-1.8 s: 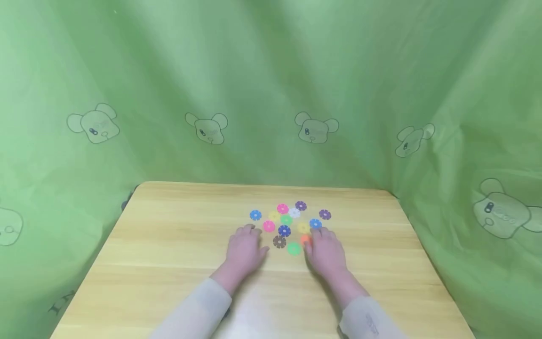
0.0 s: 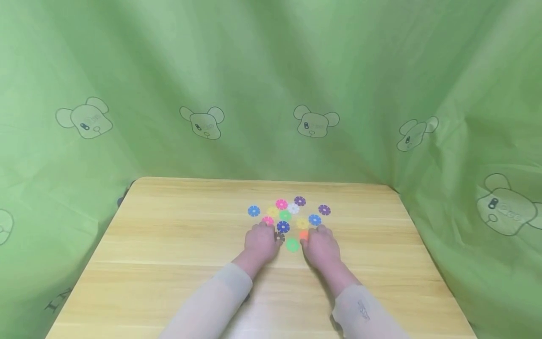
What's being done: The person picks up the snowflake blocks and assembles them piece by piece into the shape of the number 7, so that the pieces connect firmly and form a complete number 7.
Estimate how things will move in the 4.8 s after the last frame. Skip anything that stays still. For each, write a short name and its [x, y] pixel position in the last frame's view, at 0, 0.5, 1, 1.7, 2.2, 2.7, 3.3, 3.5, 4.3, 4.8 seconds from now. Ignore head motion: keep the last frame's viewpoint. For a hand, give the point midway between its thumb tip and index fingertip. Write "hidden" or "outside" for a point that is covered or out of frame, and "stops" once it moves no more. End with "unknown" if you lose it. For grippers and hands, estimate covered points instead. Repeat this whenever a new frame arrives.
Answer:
orange snowflake block: [304, 235] [304, 235] [306, 236] [304, 237] [299, 234] [295, 232] [293, 233] stops
right hand: [318, 236] [319, 235] [319, 234] [319, 231] [313, 232] [309, 232] [307, 233] stops

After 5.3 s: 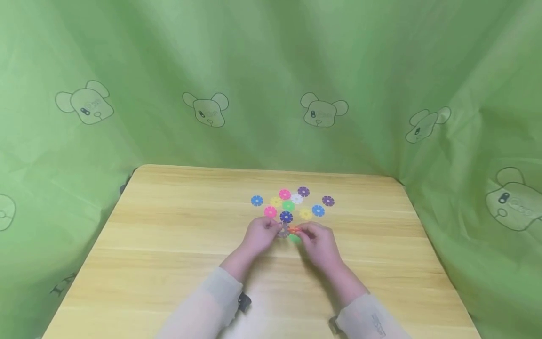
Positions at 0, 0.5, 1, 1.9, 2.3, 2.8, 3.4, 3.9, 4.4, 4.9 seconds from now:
orange snowflake block: [294, 229] [293, 233] [293, 233] [283, 232] [281, 232] stops

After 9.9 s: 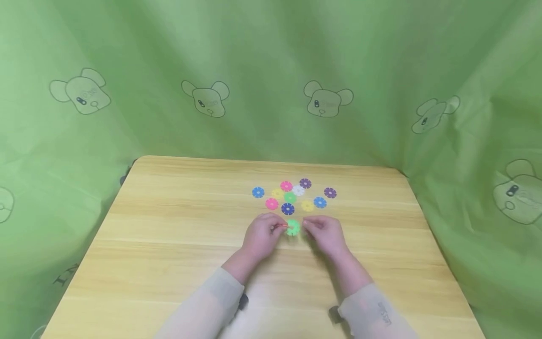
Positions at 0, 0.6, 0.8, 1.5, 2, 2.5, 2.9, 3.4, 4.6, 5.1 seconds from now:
orange snowflake block: [284, 225] [281, 225] [280, 225] [278, 225] [277, 225] [277, 223] [278, 224] [277, 222] [273, 219] [273, 219]
green snowflake block: [292, 228] [291, 227] [290, 227] [288, 227] [287, 227] [287, 225] [288, 226] [287, 224] [283, 221] [283, 221]
light blue snowflake block: [320, 202] [320, 202] [320, 202] [320, 202] [321, 202] [322, 203] [320, 209] [309, 211] [295, 218] [294, 219]
left hand: [300, 225] [297, 225] [297, 225] [295, 225] [294, 225] [294, 224] [294, 225] [293, 222] stops
right hand: [317, 220] [330, 209] [332, 207] [334, 202] [334, 200] [335, 201] [334, 205] [325, 209] [311, 217] [311, 218]

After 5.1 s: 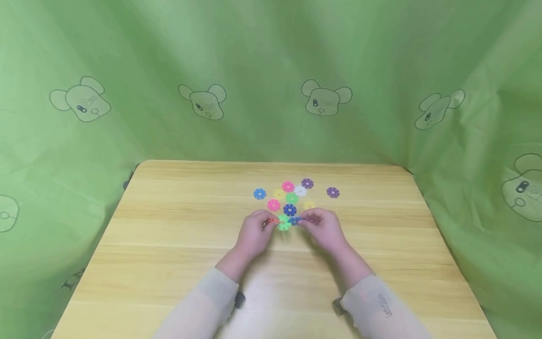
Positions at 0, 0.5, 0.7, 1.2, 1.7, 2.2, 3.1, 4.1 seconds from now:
green snowflake block: [284, 222] [284, 222] [285, 222] [286, 225] [288, 224] [285, 231] [280, 233] [279, 234]
light blue snowflake block: [295, 220] [293, 220] [293, 220] [296, 223] [296, 223] [293, 226] [287, 228] [287, 229]
left hand: [291, 221] [291, 221] [291, 220] [294, 223] [300, 222] [301, 227] [297, 229] [296, 230]
right hand: [312, 219] [311, 220] [311, 220] [312, 223] [313, 221] [311, 223] [326, 204] [323, 206]

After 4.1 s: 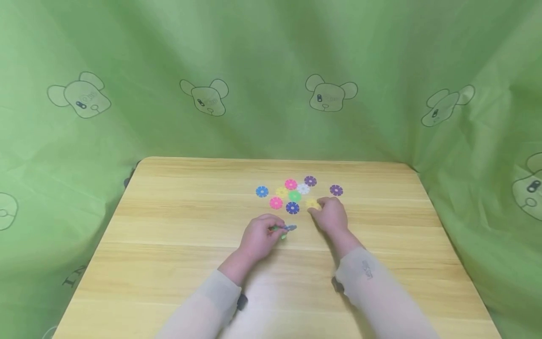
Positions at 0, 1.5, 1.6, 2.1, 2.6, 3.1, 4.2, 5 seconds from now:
yellow snowflake block: [313, 204] [311, 214] [310, 214] [306, 216] [301, 220] stops
right hand: [326, 204] [328, 208] [327, 209] [323, 210] [318, 213] [316, 215] stops

